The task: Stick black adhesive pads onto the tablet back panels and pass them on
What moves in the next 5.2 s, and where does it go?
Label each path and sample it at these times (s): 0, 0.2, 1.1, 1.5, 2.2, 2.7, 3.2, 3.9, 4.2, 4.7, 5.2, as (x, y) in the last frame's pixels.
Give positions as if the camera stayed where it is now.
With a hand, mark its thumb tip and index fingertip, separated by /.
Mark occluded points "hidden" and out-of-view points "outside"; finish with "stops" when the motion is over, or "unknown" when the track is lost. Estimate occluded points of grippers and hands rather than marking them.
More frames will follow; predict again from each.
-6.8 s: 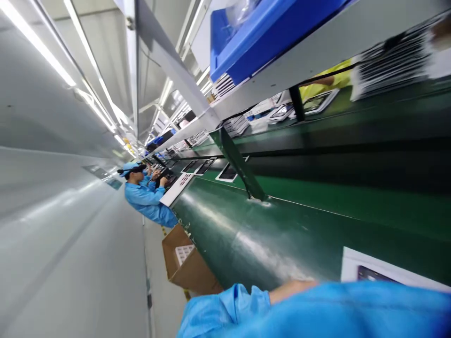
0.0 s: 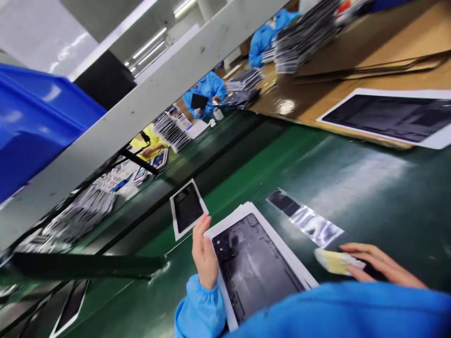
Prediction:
yellow and white cloth-wrapped scraper: hidden (355, 254) (355, 264) (338, 260) (346, 271) (281, 264) (263, 219) (252, 227) stops
black adhesive pad: (321, 230) (321, 230) (326, 219) (317, 211) (312, 235) (258, 246) (239, 232) stops
left hand: (210, 235)/(212, 217) (278, 231)/(280, 220) (331, 235)/(313, 210) (324, 216)/(317, 210) (298, 241)/(301, 219) (244, 247)/(242, 233) (224, 235)/(227, 227) (226, 235)/(230, 231) stops

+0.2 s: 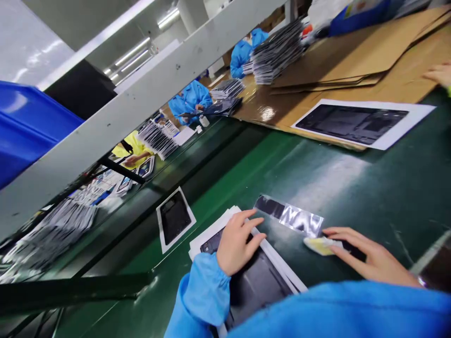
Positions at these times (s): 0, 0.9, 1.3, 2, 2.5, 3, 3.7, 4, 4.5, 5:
yellow and white cloth-wrapped scraper: (327, 247) (329, 256) (314, 254) (317, 263) (262, 265) (246, 222) (237, 231) stops
black adhesive pad: (303, 221) (303, 217) (295, 210) (287, 234) (242, 249) (225, 237) stops
left hand: (260, 233)/(262, 221) (308, 232)/(292, 209) (300, 214)/(295, 209) (276, 240)/(278, 219) (230, 252)/(228, 238) (211, 241)/(214, 233) (213, 242)/(218, 236) stops
right hand: (330, 249)/(322, 241) (322, 249)/(312, 241) (306, 245)/(296, 239) (313, 251)/(297, 251) (254, 257)/(246, 255) (243, 216)/(238, 212) (233, 233)/(230, 224) stops

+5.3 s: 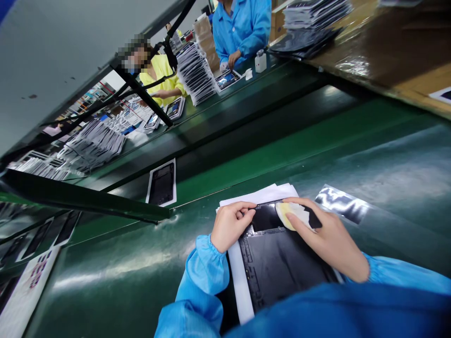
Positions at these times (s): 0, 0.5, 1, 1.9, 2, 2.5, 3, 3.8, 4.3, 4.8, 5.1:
yellow and white cloth-wrapped scraper: (296, 215) (294, 216) (293, 216) (284, 215) (267, 217) (279, 219) (321, 214) (322, 221) (378, 201) (398, 243) (408, 264)
black adhesive pad: (268, 217) (267, 217) (267, 217) (265, 217) (265, 217) (265, 217) (265, 217) (265, 217) (346, 167) (225, 140) (230, 145)
black tablet back panel on white sheet: (284, 263) (284, 263) (284, 263) (284, 263) (284, 263) (284, 263) (284, 263) (284, 263) (328, 220) (228, 157) (230, 161)
left hand: (251, 212)/(255, 208) (253, 215)/(256, 208) (252, 215)/(256, 209) (244, 234)/(256, 228) (244, 234)/(257, 229) (247, 233)/(259, 230) (251, 229)/(262, 223) (258, 195)/(259, 200) (266, 208)/(258, 183) (212, 158)/(212, 157) (230, 158)/(226, 153)
right hand: (291, 217)/(285, 204) (290, 218)/(284, 205) (289, 218)/(283, 205) (277, 216)/(272, 204) (265, 219)/(260, 207) (283, 216)/(278, 207) (313, 215)/(307, 202) (327, 214)/(311, 196) (382, 194)/(362, 182) unknown

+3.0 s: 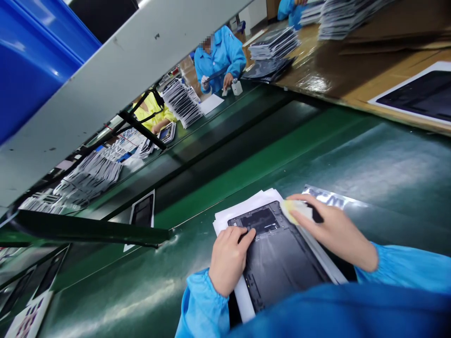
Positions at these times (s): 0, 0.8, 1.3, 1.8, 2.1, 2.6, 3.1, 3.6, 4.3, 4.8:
yellow and white cloth-wrapped scraper: (297, 211) (299, 217) (332, 193) (362, 227) (379, 246) (365, 241) (329, 227) (393, 258) (300, 246) (310, 230)
black adhesive pad: (259, 222) (259, 222) (299, 170) (213, 157) (217, 161) (215, 165) stops
black adhesive pad: (325, 197) (325, 197) (325, 197) (325, 197) (325, 197) (325, 197) (321, 188) (285, 189) (276, 226) (253, 221)
black tablet back panel on white sheet: (277, 260) (277, 260) (300, 215) (219, 172) (220, 175) (208, 182) stops
left hand: (244, 236)/(254, 229) (246, 203)/(248, 207) (252, 213)/(244, 192) (204, 174)/(205, 174) (220, 172)/(216, 168) (314, 207)/(327, 198) (324, 196)/(319, 191) (283, 195)/(287, 195) (257, 225)/(257, 222) (235, 224)/(236, 217)
right hand: (291, 213)/(286, 203) (300, 210)/(289, 197) (332, 187)/(319, 179) unknown

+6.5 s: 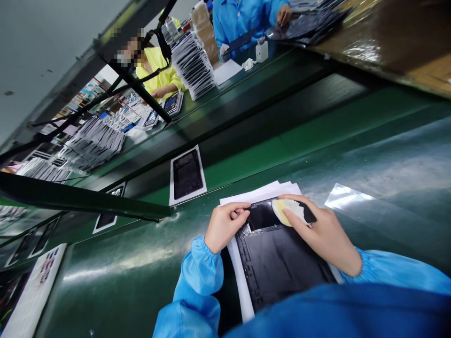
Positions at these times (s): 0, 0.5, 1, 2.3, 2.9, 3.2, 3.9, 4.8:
yellow and white cloth-wrapped scraper: (292, 212) (292, 212) (292, 212) (290, 213) (289, 214) (289, 213) (275, 215) (331, 199)
left hand: (246, 212)/(250, 207) (246, 212)/(250, 207) (247, 212)/(251, 207) (247, 212)/(250, 207) (246, 213)/(250, 208) (249, 215)/(249, 207) (242, 236)/(256, 229) (261, 227)/(280, 220)
right hand: (288, 214)/(281, 200) (287, 214)/(281, 200) (287, 213)/(281, 200) (285, 215)/(279, 202) (285, 214)/(279, 202) (285, 215)/(279, 201) (268, 216)/(264, 206) (326, 197)/(318, 195)

